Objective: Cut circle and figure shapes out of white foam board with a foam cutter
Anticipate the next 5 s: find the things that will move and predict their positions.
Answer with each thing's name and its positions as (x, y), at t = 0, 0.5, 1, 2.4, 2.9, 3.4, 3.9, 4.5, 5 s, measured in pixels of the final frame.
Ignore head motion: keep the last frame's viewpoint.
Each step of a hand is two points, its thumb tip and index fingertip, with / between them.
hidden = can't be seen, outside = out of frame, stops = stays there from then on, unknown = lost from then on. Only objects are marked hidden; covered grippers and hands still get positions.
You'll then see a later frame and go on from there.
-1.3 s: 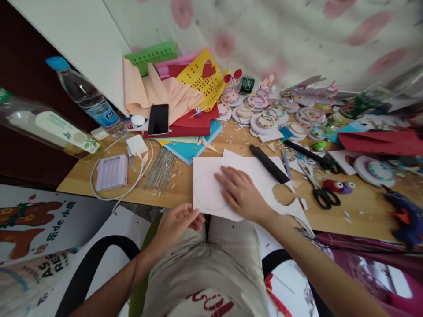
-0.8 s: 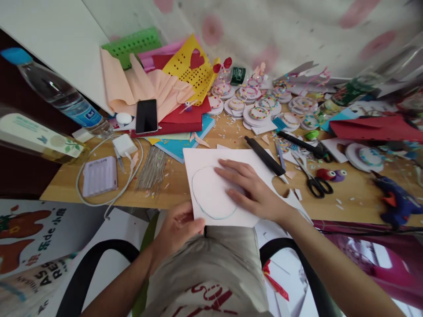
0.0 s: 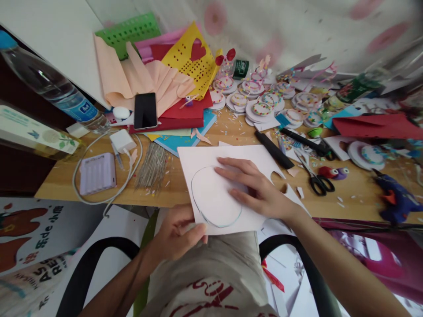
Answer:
white foam board with drawn circles: (235, 188) (228, 192) (227, 200) (227, 196) (224, 189) (222, 183) (219, 178) (212, 176) (220, 180)
black utility knife: (274, 151) (274, 151) (274, 151) (274, 151) (269, 141) (264, 164) (257, 199) (203, 212) (227, 233)
left hand: (209, 224)/(205, 239) (190, 209)/(188, 221) (197, 231)/(201, 237) (188, 209)/(189, 202) unknown
right hand: (231, 192)/(215, 171) (228, 198)/(210, 183) (233, 201)/(213, 191) (255, 158)/(255, 142) (269, 149)/(269, 141) unknown

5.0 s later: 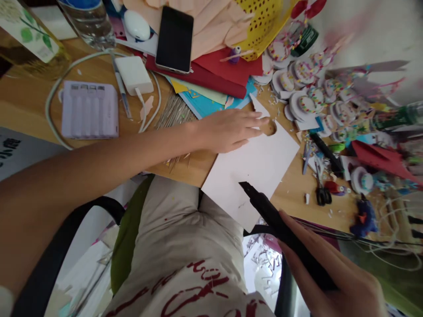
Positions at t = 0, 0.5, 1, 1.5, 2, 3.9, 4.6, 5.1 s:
white foam board with drawn circles: (251, 167) (261, 162) (261, 163) (261, 164) (260, 166) hidden (263, 158) (260, 164)
black utility knife: (288, 235) (285, 238) (271, 225) (260, 228) (259, 231) (292, 221) (331, 196) (368, 173)
left hand: (245, 141)/(260, 134) (258, 150)/(268, 131) stops
right hand: (284, 251)/(283, 213) (281, 252)/(277, 217) (267, 239)/(260, 207) (262, 247)/(253, 215) (275, 260)/(255, 224) (317, 244)/(282, 226) unknown

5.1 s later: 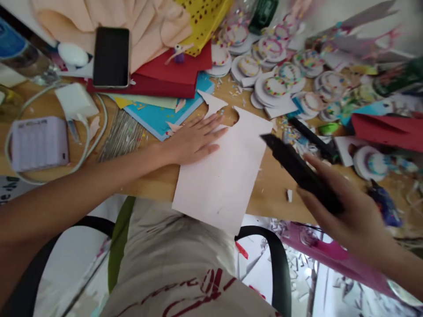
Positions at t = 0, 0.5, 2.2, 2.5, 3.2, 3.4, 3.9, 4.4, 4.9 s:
white foam board with drawn circles: (221, 167) (218, 176) (193, 146) (188, 187) (196, 251) (186, 271) (180, 260) (178, 246) hidden
black utility knife: (304, 174) (252, 140) hidden hidden (306, 227) (345, 234) (308, 195) (280, 175) (310, 141)
left hand: (216, 145)/(225, 126) (188, 221)/(198, 216) (47, 145)/(71, 142) (105, 196)/(113, 188) outside/(189, 272) unknown
right hand: (299, 190)/(306, 154) (244, 157)/(250, 143) unknown

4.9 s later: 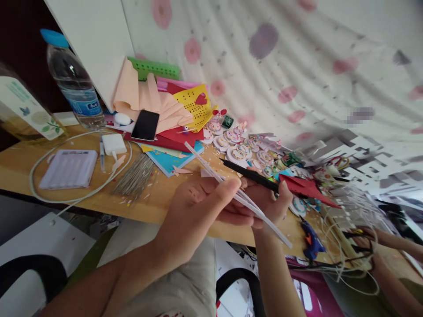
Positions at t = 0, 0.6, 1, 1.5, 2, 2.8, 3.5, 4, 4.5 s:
white foam board with drawn circles: (238, 194) (255, 153) (202, 203) (201, 207) (206, 209) (199, 207) (202, 197) stops
black utility knife: (251, 175) (252, 181) (253, 187) (267, 205) (253, 202) (225, 186) (209, 177) stops
left hand: (244, 177)/(260, 202) (265, 156)/(275, 151) (194, 214)/(202, 199) (154, 239)/(161, 231) (174, 198)/(172, 200) (177, 187)/(170, 194) (175, 195)/(169, 202) stops
right hand: (285, 181)/(254, 169) (303, 161)/(275, 153) (271, 208)/(242, 177) (290, 216)/(272, 207) (248, 197)/(242, 190) (205, 182)/(204, 179) (196, 182)/(196, 176) (198, 185)/(197, 179) (199, 181)/(198, 179)

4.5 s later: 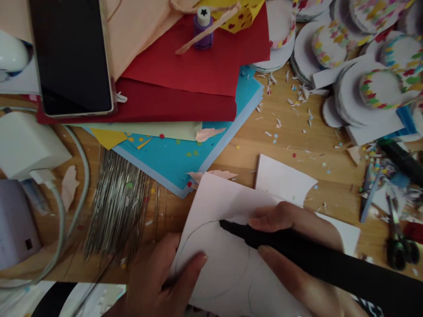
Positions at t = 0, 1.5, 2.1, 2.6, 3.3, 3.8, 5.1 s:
white foam board with drawn circles: (261, 255) (259, 261) (261, 266) outside outside outside outside
black utility knife: (324, 264) (364, 277) (376, 280) hidden hidden hidden hidden
left hand: (200, 250)/(192, 252) (200, 247)/(193, 250) (198, 248)/(192, 248) outside outside outside unknown
right hand: (261, 238)/(258, 232) (266, 231)/(264, 239) (267, 231)/(266, 237) (263, 299)/(288, 307) outside unknown

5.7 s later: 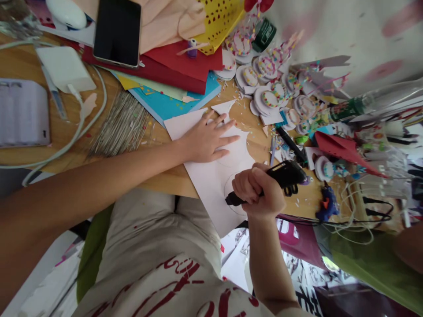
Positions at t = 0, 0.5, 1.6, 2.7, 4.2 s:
black utility knife: (266, 183) (265, 177) (269, 171) (262, 158) (271, 156)
right hand: (249, 168)/(261, 192) (251, 159)/(263, 184) (259, 152)/(269, 175) (254, 136)/(262, 160) (270, 132)/(274, 156)

